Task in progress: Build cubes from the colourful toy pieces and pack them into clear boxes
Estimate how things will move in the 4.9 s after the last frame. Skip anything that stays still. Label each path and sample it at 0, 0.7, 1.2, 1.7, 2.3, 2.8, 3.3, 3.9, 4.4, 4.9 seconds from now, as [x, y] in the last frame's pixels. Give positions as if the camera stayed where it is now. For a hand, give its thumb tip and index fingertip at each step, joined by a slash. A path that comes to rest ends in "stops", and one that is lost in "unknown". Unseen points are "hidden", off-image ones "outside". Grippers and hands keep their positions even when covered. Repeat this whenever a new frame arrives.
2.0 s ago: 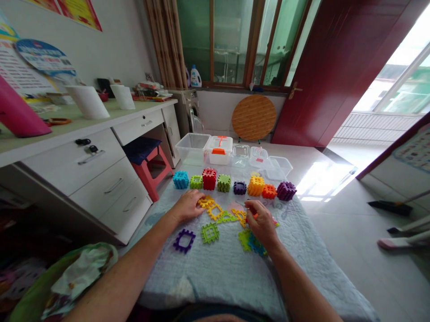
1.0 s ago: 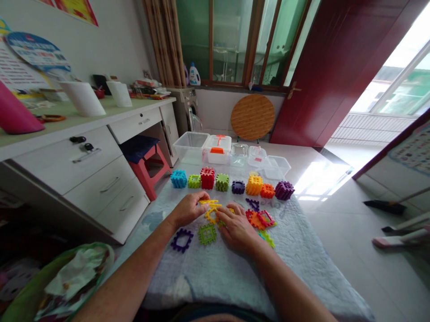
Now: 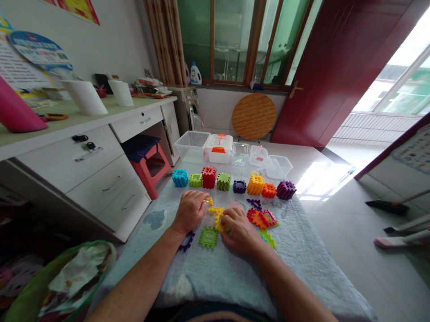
yellow square frame piece: [220, 222] [215, 217] [215, 217] [215, 217] [223, 221] [219, 220] [224, 219] [220, 221] [221, 221] [234, 212]
yellow triangle piece: [210, 201] [211, 194] [210, 196] [213, 212] [214, 212] [214, 213] [214, 216] [210, 210] stops
left hand: [205, 202]/[210, 197] [204, 206]/[208, 199] [206, 202]/[208, 196] [208, 211]/[214, 210] [221, 217]/[226, 217] [203, 216]/[207, 217] [212, 220]/[217, 219] [208, 211]/[213, 210] [205, 207]/[210, 205] [211, 212]/[212, 206]
right hand: [225, 232]/[221, 228] [237, 225]/[231, 216] [236, 223]/[231, 218] [235, 223]/[230, 218] [225, 222]/[224, 220] [229, 225]/[226, 208] [227, 228]/[225, 213] [218, 230]/[222, 219] [219, 228]/[223, 219] [233, 220]/[233, 207]

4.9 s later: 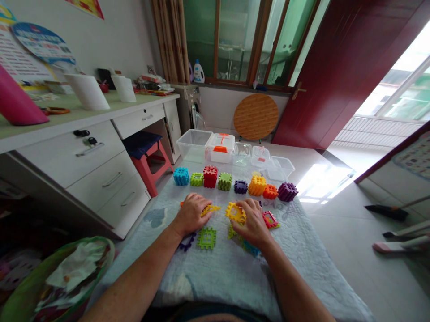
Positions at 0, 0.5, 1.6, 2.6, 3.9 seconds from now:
yellow square frame piece: [236, 213] [239, 220] [264, 176] [260, 177] [260, 177]
orange square piece: [264, 220] [264, 220] [264, 220] [264, 220] [272, 197]
orange triangle piece: [187, 205] [187, 205] [194, 200] stops
left hand: [212, 212]/[213, 206] [211, 207]/[213, 206] [199, 197]/[200, 197] [201, 204]/[203, 201] [203, 202]/[203, 202]
right hand: [234, 220]/[235, 207] [239, 228]/[239, 216] [264, 182]/[263, 173] [264, 208]/[260, 203] [269, 207]/[270, 194]

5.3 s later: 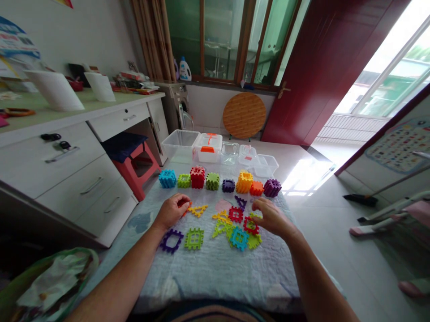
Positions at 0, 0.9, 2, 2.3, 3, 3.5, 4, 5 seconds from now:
red square window piece: [236, 215] [235, 213] [244, 208] [249, 223] [245, 217] [216, 216] [213, 217] [201, 192]
red square window piece: [251, 226] [251, 226] [251, 226] [244, 228] [236, 219] [209, 219] [208, 220] [199, 195]
left hand: [190, 204]/[190, 203] [189, 205]/[190, 203] [190, 203]/[189, 202] [184, 196]/[185, 197] [177, 191]/[185, 194] [196, 209]/[197, 199] [210, 227]/[212, 214] [198, 200]/[203, 188]
right hand: [254, 216]/[253, 212] [234, 218]/[236, 211] [247, 216]/[245, 204] [254, 229]/[249, 215] [249, 227]/[244, 209] [221, 223]/[215, 204] [216, 228]/[212, 206] [225, 220]/[225, 197]

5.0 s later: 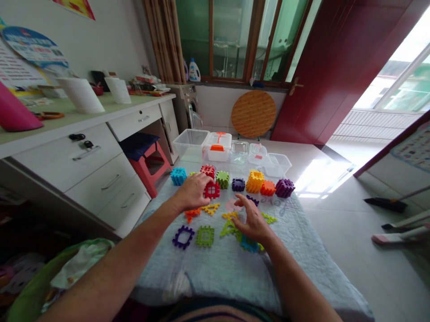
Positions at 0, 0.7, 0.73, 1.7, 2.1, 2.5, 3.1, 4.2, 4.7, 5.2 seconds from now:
red square window piece: [212, 190] [207, 164] [207, 164] [207, 167] stops
red square window piece: [212, 191] [208, 167] [208, 167] hidden hidden hidden hidden hidden hidden hidden
blue square frame piece: [249, 243] [249, 243] [249, 243] [249, 243] [253, 242] [252, 238] [244, 212] stops
lime solid square piece: [242, 236] [242, 236] [242, 236] [242, 236] [242, 236] [242, 236] [242, 236] [249, 227] [249, 220] [251, 217]
left hand: [209, 198]/[213, 186] [203, 173]/[207, 167] [203, 173]/[207, 167] [204, 178]/[204, 166] [195, 199]/[194, 196] [196, 203]/[196, 201] stops
right hand: [235, 219]/[235, 196] [241, 217]/[239, 197] [242, 217]/[239, 197] [253, 211]/[251, 196] [251, 251]/[245, 230] [252, 240]/[250, 240] [243, 215]/[243, 211] [249, 229]/[244, 227] [247, 225]/[251, 209] [251, 223]/[250, 209]

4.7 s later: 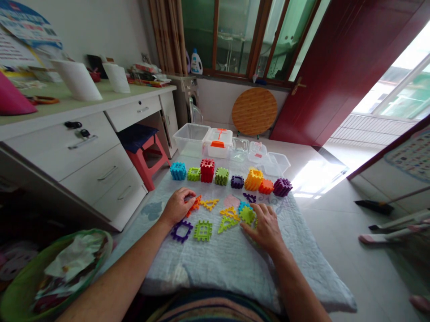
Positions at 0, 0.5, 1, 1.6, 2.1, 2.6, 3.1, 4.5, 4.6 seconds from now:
lime solid square piece: [247, 216] [249, 214] [245, 209] [256, 201] [255, 205] [238, 212] [230, 215] stops
lime solid square piece: [260, 237] [260, 237] [260, 237] [260, 237] [260, 237] hidden hidden [248, 233] [249, 234]
right hand: [244, 222]/[249, 206] [249, 220]/[248, 206] [246, 215]/[246, 200] [254, 206]/[260, 194] [253, 210]/[257, 197] [239, 218]/[239, 207] [237, 218]/[237, 206] [253, 243]/[249, 223] [252, 244]/[247, 224]

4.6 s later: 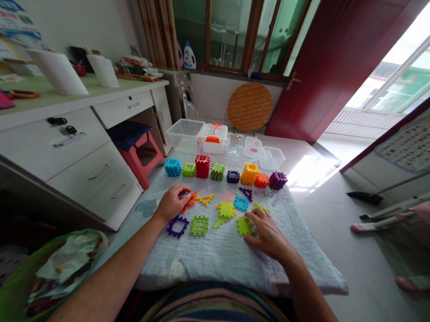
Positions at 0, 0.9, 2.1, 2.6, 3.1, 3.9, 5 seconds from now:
lime solid square piece: [227, 210] [227, 210] [226, 212] [229, 212] [188, 171] [190, 168] [189, 166]
lime solid square piece: [245, 226] [227, 209] [227, 209] [229, 210] [188, 169] [190, 165] [189, 163]
left hand: [191, 195]/[191, 193] [191, 195]/[191, 193] [225, 223]/[229, 201] [225, 219]/[227, 207] [189, 178]/[191, 167] [188, 173]/[191, 165] [230, 210]/[234, 195]
right hand: [249, 236]/[243, 217] [227, 218]/[228, 205] [243, 200]/[242, 192] [250, 197]/[247, 192] [249, 197]/[246, 193] [248, 197]/[245, 194] [243, 207]/[240, 190]

